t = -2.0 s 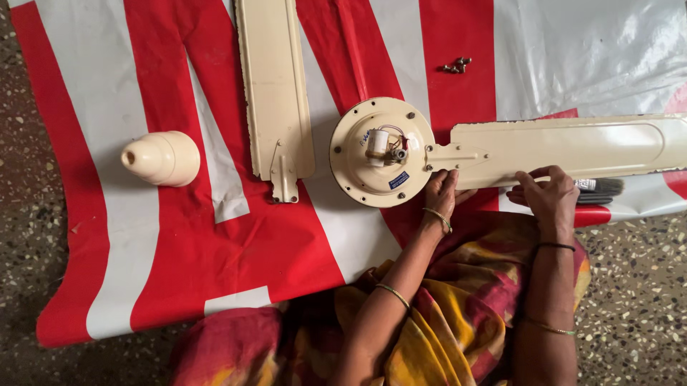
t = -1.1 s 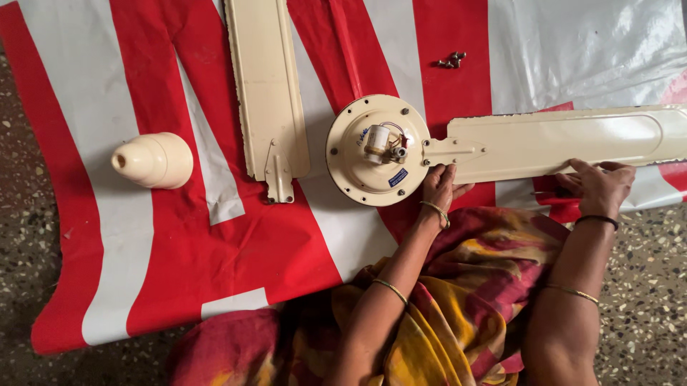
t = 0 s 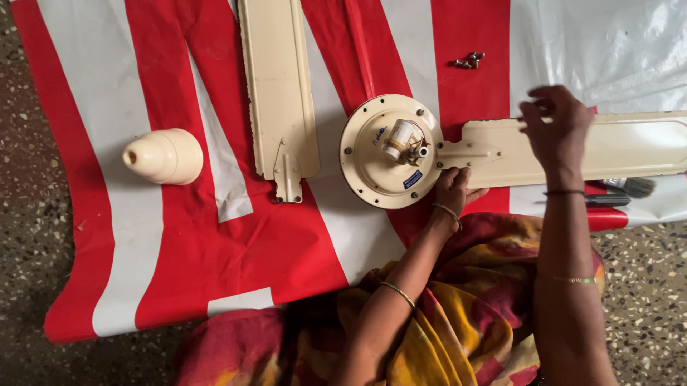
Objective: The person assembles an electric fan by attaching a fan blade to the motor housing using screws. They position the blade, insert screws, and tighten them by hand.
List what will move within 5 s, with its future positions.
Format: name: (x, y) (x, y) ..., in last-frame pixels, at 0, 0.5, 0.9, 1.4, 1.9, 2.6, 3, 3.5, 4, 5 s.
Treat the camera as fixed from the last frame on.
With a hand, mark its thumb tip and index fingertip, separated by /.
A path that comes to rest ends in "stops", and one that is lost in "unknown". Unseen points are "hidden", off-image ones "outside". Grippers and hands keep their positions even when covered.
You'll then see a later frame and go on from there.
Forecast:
cream fan blade: (582, 147) (578, 147) (578, 147) (574, 148) (573, 149) (571, 149) (567, 147) (566, 145) (578, 149) (585, 149)
black-handled screwdriver: (597, 200) (597, 200) (597, 200) (597, 200) (597, 200) (597, 200) (597, 200) (597, 200) (587, 199) (570, 190)
paintbrush with red handle: (612, 184) (612, 184) (612, 184) (612, 184) (612, 184) (612, 184) (612, 184) (612, 184) (605, 186) (524, 205)
left hand: (467, 168)/(472, 175) (466, 165)/(468, 177) (465, 165)/(471, 174) (463, 170)/(461, 160) (462, 176)/(459, 164) (430, 172)/(436, 163) (431, 170)/(436, 163) (431, 171)/(434, 165) (427, 172)/(429, 169) (430, 170)/(432, 164)
right hand: (527, 105)/(534, 94) (435, 114)/(430, 108) (431, 114)/(423, 104) (426, 113)/(420, 103) (450, 168)/(442, 139) (447, 168)/(442, 140) (447, 166)/(440, 139) (468, 174)/(471, 143) (578, 194)/(619, 181) (528, 185)/(530, 157)

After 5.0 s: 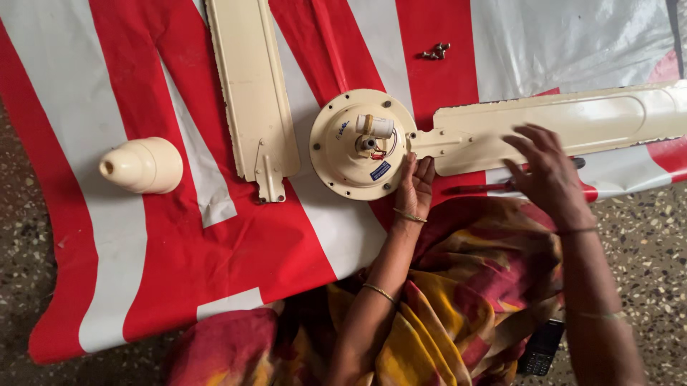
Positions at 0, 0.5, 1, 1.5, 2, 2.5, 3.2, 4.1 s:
cream fan blade: (556, 128) (540, 128) (539, 130) (538, 132) (537, 132) (544, 129) (540, 125) (534, 127)
small metal screw: hidden hidden hidden hidden hidden hidden (433, 45) (406, 131)
left hand: (410, 161)/(412, 155) (411, 159)/(414, 151) (413, 159)/(414, 149) (425, 156)/(414, 148) (426, 152)/(414, 146) (426, 151)/(416, 143) stops
right hand: (503, 167)/(502, 140) (431, 162)/(427, 128) (427, 160)/(424, 129) (428, 161)/(426, 132) (425, 158)/(424, 129) (441, 123)/(439, 103) (434, 62)/(428, 59) (410, 132)/(405, 126)

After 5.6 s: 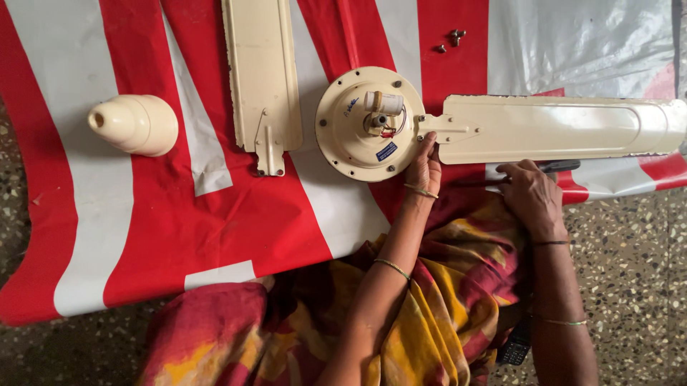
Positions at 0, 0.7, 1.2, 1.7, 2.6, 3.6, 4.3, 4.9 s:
cream fan blade: (554, 129) (552, 127) (563, 134) (557, 130) (554, 128) (571, 121) (607, 143) (607, 143)
round cream fan motor housing: (370, 123) (370, 120) (376, 122) (372, 121) (371, 118) (379, 103) (396, 102) (395, 102)
black-handled screwdriver: (545, 168) (565, 177) (470, 99) (450, 117) (446, 118) (451, 116) (476, 135) (468, 120)
left hand: (433, 137)/(422, 127) (433, 135)/(422, 123) (437, 137)/(427, 128) (436, 136)/(426, 128) (435, 133)/(424, 125) (431, 148)/(435, 138) (344, 102)/(332, 90) (364, 116)/(358, 100)
right hand: (511, 180)/(507, 171) (559, 183)/(567, 166) (476, 104)/(502, 82) (459, 117)/(476, 83) (452, 112)/(471, 82) (454, 97)/(476, 57) (475, 100)/(495, 64) (472, 85)/(496, 75)

